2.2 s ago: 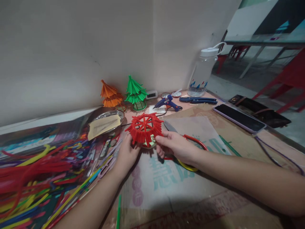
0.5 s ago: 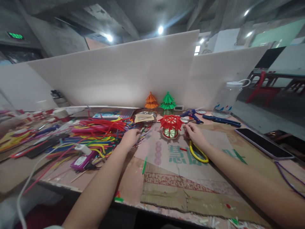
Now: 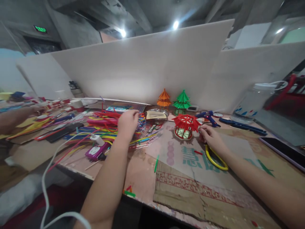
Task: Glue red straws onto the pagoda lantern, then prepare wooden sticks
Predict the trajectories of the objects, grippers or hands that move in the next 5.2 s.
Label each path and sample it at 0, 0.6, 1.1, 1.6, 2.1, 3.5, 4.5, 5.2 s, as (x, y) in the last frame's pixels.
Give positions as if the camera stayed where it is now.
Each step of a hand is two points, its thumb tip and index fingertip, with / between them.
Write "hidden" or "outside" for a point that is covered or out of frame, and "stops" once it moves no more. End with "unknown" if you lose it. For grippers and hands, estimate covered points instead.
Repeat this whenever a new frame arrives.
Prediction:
long red pipe cleaner: hidden (148, 107) (132, 116) (132, 119) (134, 120) (225, 112) (225, 96) outside
left hand: (137, 115)/(139, 114) (135, 111)/(136, 110) (127, 116)/(129, 113) (128, 117)/(131, 114) (129, 121)/(132, 120) (226, 117)/(229, 112) (219, 132)/(213, 138) (201, 148)/(201, 151)
right hand: (198, 129)/(199, 132) (204, 127)/(202, 129) (199, 132)/(198, 133) (199, 133)/(197, 134) (198, 134)/(197, 135) (234, 108)/(226, 107) (214, 121)/(211, 124) (236, 111)/(234, 118)

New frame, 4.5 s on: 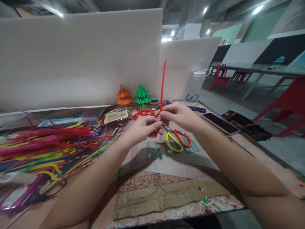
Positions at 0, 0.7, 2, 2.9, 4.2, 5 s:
long red pipe cleaner: (163, 86) (209, 60) (151, 75) (150, 68) (149, 61) (136, 61)
short red pipe cleaner piece: (160, 143) hidden (164, 126) hidden hidden hidden
left hand: (164, 122)/(164, 128) (161, 138)/(161, 141) (167, 122)/(166, 125) (167, 124)/(165, 126) (167, 124)/(165, 125) (166, 126)/(166, 127)
right hand: (158, 113)/(159, 116) (172, 99)/(174, 105) (161, 117)/(163, 118) (161, 116)/(163, 117) (160, 118)/(163, 119) (159, 120)/(161, 120)

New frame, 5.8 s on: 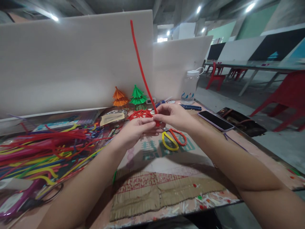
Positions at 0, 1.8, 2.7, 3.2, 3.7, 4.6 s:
long red pipe cleaner: (141, 69) (148, 44) (174, 68) (184, 63) (178, 50) (160, 125)
red and yellow scissors: (172, 137) (176, 116) (165, 123) (164, 124) (162, 123) (167, 114)
left hand: (160, 124)/(161, 124) (144, 119)/(145, 122) (144, 122)/(147, 125) (144, 126)/(148, 129) (144, 127)/(149, 128) (145, 125)/(145, 130)
right hand: (152, 117)/(156, 118) (172, 122)/(168, 109) (163, 133)/(158, 124) (163, 133)/(156, 125) (163, 134)/(156, 124) (161, 119)/(162, 115)

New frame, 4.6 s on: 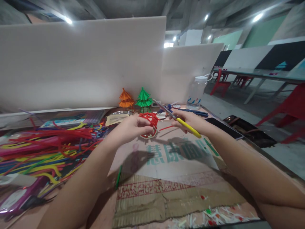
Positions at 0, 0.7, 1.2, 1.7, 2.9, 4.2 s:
red and yellow scissors: (180, 120) (183, 130) (182, 132) stops
blue hot glue gun: (167, 108) (167, 108) (166, 109) (169, 108) (167, 125) (168, 125)
left hand: (153, 130)/(152, 135) (150, 141)/(150, 145) (143, 134)/(138, 125) (146, 135)/(145, 130) (138, 130)/(132, 126) (138, 135)/(133, 133)
right hand: (169, 124)/(169, 120) (180, 131)/(179, 128) (170, 116)/(172, 111) (168, 111)/(170, 108) (167, 123)/(166, 126) (166, 123)/(164, 125)

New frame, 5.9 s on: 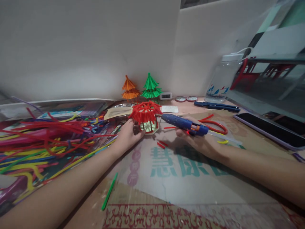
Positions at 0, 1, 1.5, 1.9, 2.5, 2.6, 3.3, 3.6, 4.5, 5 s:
blue hot glue gun: (183, 124) (182, 127) (182, 127) (181, 129) stops
right hand: (174, 129)/(176, 125) (172, 133)/(174, 128) (172, 134)/(174, 129) (171, 136)/(174, 130) (170, 136)/(173, 131) (171, 136)/(173, 130) (170, 137)/(172, 131) stops

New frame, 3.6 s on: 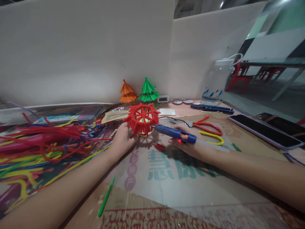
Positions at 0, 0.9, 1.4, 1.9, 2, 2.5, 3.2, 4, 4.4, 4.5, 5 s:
blue hot glue gun: (175, 133) (176, 133) (175, 133) (183, 107) (180, 104) (176, 104) stops
short red pipe cleaner piece: (161, 146) (161, 146) (161, 146) (161, 146) (161, 146) (161, 146) (160, 146) (153, 133) (152, 134) (151, 133) hidden
right hand: (167, 140)/(168, 135) (167, 140)/(169, 135) (167, 140)/(169, 135) (175, 114)/(178, 114) (175, 110)/(178, 110) (176, 111)/(180, 110) (163, 145)/(163, 147) (152, 132)/(156, 137) (150, 134)/(155, 138) (149, 135)/(154, 140) (149, 135)/(151, 141)

